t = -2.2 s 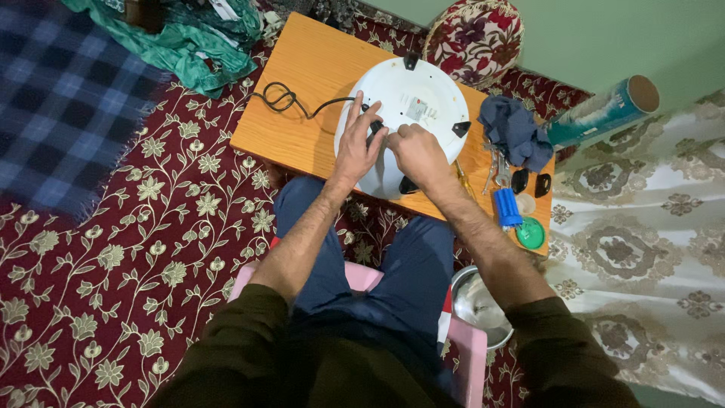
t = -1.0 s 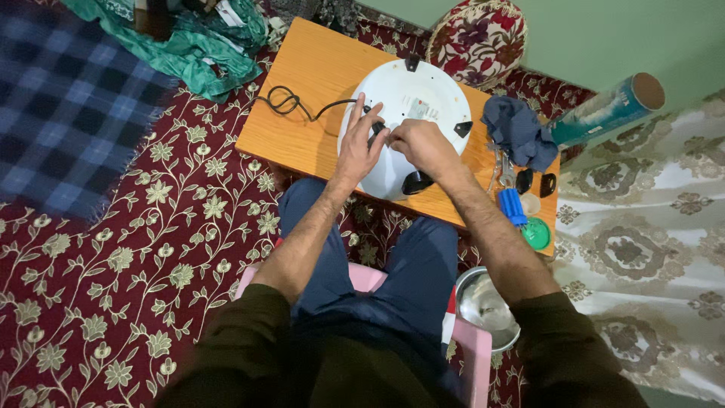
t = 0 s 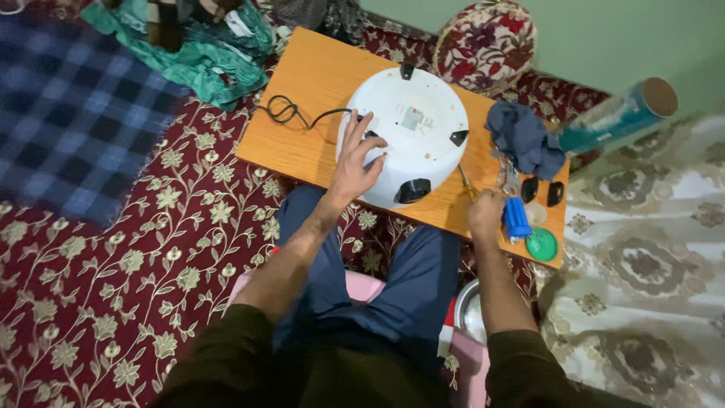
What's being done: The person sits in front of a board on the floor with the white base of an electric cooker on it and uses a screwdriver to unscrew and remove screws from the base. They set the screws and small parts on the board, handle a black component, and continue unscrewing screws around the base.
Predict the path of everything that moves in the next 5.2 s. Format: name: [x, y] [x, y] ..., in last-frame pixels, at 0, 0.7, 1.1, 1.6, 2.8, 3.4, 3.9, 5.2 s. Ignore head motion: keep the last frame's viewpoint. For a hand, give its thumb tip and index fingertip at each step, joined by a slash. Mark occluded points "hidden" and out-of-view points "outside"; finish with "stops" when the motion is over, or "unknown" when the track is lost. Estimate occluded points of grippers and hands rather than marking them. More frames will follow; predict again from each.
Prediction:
yellow-handled screwdriver: [469, 188] [496, 122] [428, 133] [416, 136] [407, 143] [401, 139] [398, 135] [395, 137]
right hand: [475, 193]/[482, 184] [516, 117]/[531, 103] [440, 112]/[463, 74] [422, 115]/[447, 77] [402, 118]/[421, 96] [395, 115]/[427, 88] [392, 114]/[426, 87] [409, 131]/[413, 101]

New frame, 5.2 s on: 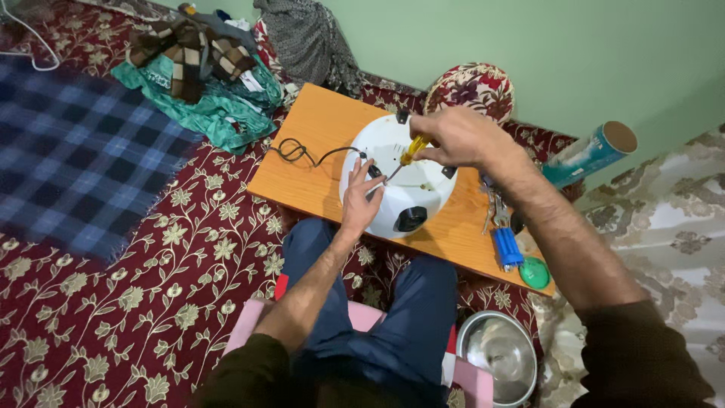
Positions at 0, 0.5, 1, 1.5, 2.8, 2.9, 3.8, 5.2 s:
right hand: [416, 157]/[418, 134] [404, 145]/[433, 127] [413, 162]/[422, 149] [406, 163]/[415, 147] [409, 164]/[412, 151] [411, 161]/[411, 147] [412, 152]/[417, 137] [411, 170]/[419, 157]

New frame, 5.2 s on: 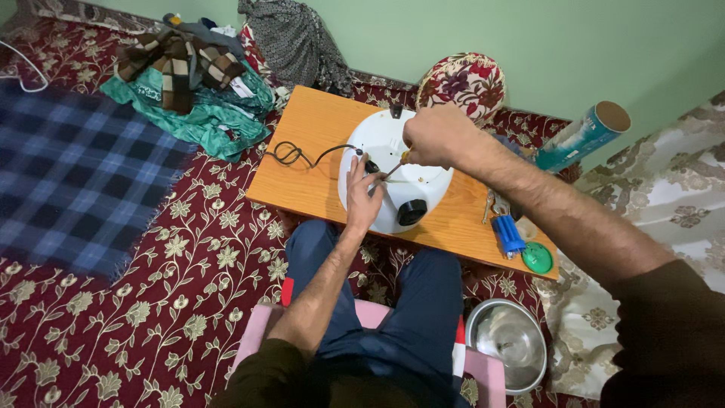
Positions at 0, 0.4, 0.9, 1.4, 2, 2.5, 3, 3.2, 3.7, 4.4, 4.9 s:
right hand: [411, 161]/[418, 149] [406, 161]/[419, 146] [415, 142]/[404, 131] [417, 141]/[410, 133] [399, 154]/[415, 135] [412, 143]/[409, 138] [406, 151]/[422, 139] [412, 147]/[409, 139] [404, 154]/[413, 138] [415, 151]/[420, 147] [409, 150]/[413, 138]

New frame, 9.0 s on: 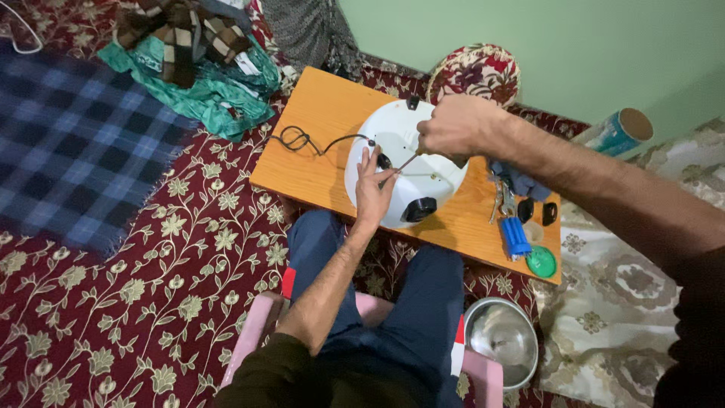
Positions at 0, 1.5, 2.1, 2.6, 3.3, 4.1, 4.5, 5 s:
right hand: [445, 143]/[444, 140] [436, 151]/[443, 134] [442, 145]/[435, 142] [423, 154]/[435, 143] [436, 149]/[444, 139] [435, 144]/[435, 141] [424, 150]/[442, 138] [432, 148]/[437, 139]

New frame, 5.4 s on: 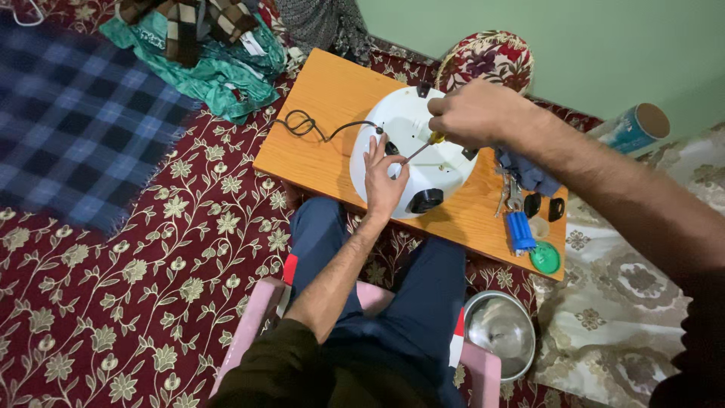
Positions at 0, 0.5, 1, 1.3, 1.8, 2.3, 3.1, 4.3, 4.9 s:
right hand: [452, 132]/[447, 123] [449, 130]/[442, 131] [437, 131]/[441, 125] [435, 136]/[456, 127] [445, 128]/[440, 127] [435, 139]/[437, 119] [442, 135]/[450, 125] [435, 139]/[450, 127] [444, 124]/[443, 121]

